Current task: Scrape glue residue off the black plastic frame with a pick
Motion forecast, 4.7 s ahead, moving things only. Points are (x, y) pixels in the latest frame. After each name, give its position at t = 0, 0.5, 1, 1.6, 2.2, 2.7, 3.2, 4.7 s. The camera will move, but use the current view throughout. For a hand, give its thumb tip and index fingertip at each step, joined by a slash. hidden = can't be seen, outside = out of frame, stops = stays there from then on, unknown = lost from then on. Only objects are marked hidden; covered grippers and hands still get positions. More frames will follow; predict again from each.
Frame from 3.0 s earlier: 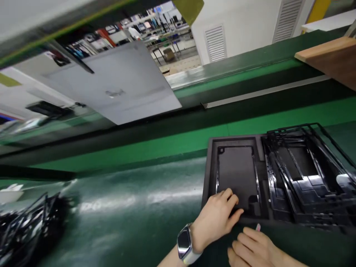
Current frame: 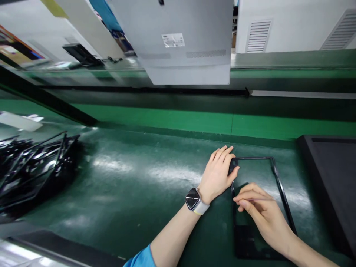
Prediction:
right hand: (241, 199)/(235, 203) (241, 201)/(237, 207) (241, 201)/(237, 207) (243, 202)/(239, 211) (242, 200)/(238, 207) stops

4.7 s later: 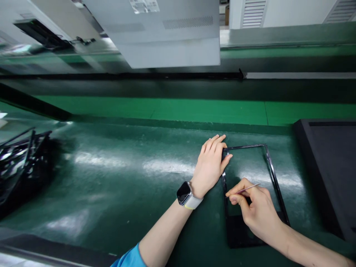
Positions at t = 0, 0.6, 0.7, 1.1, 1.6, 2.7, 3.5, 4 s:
black plastic frame: (254, 194) (254, 195) (254, 195) (254, 194) (254, 194) (252, 199) (256, 227) (249, 231)
pink pick: (244, 190) (245, 189) (244, 189) (244, 190) (253, 186) (244, 154) (264, 179) (231, 198)
left hand: (230, 155)/(228, 150) (230, 155)/(228, 150) (230, 155)/(228, 150) (230, 155)/(229, 150) (232, 156)/(231, 148) (218, 195)/(222, 198) (212, 199)/(215, 204) (209, 207)/(213, 212)
right hand: (237, 192)/(231, 200) (236, 191)/(231, 199) (236, 191)/(230, 198) (237, 192)/(232, 201) (242, 190)/(239, 192) (253, 157)/(247, 153) (269, 181)/(265, 178) (244, 190)/(232, 195)

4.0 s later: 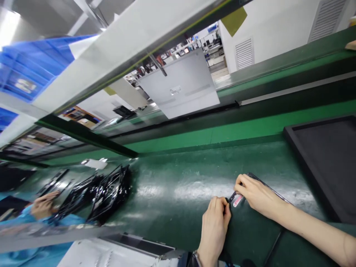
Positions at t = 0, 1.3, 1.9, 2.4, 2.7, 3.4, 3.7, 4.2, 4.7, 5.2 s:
black plastic frame: (258, 224) (253, 228) (252, 231) (252, 227) (252, 225) (251, 225) (252, 226) (252, 226) (252, 228) (252, 229)
left hand: (223, 206)/(226, 210) (206, 220)/(212, 226) (210, 223)/(215, 223) (214, 221)/(219, 223) (214, 218)/(218, 222) (213, 222)/(216, 225) (214, 218)/(218, 221) (207, 224)/(212, 227) (199, 230)/(204, 237) (206, 241)/(209, 241)

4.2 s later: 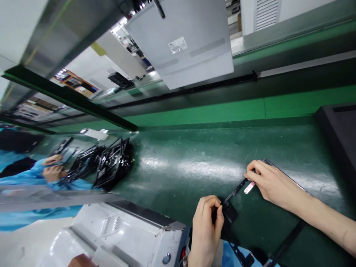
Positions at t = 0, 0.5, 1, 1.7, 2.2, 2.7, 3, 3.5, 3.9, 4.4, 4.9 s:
left hand: (214, 206)/(219, 209) (206, 211)/(210, 218) (212, 221)/(215, 221) (206, 226)/(209, 235) (211, 207)/(213, 220) (208, 212)/(210, 219) (213, 217)/(218, 218) (212, 217)/(218, 219) (209, 216)/(213, 222) (212, 218)/(219, 219) (212, 219)/(217, 217)

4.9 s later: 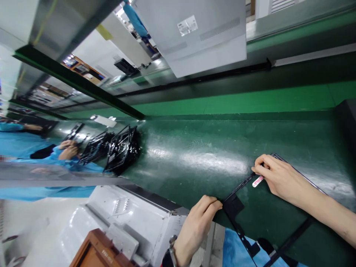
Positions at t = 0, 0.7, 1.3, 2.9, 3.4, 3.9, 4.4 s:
black plastic frame: (271, 211) (271, 211) (272, 212) (272, 203) (294, 214) (290, 206) (285, 198)
pink pick: (259, 179) (260, 179) (261, 178) outside (347, 223) (330, 210) (281, 156)
left hand: (217, 208)/(222, 207) (213, 205)/(217, 210) (222, 168)/(223, 172) (247, 194)/(237, 182) (247, 204)/(254, 202) (257, 208)/(257, 182) (256, 206)/(256, 183)
right hand: (272, 171)/(258, 174) (272, 170)/(258, 174) (270, 169)/(260, 174) (339, 231)/(333, 237) unknown

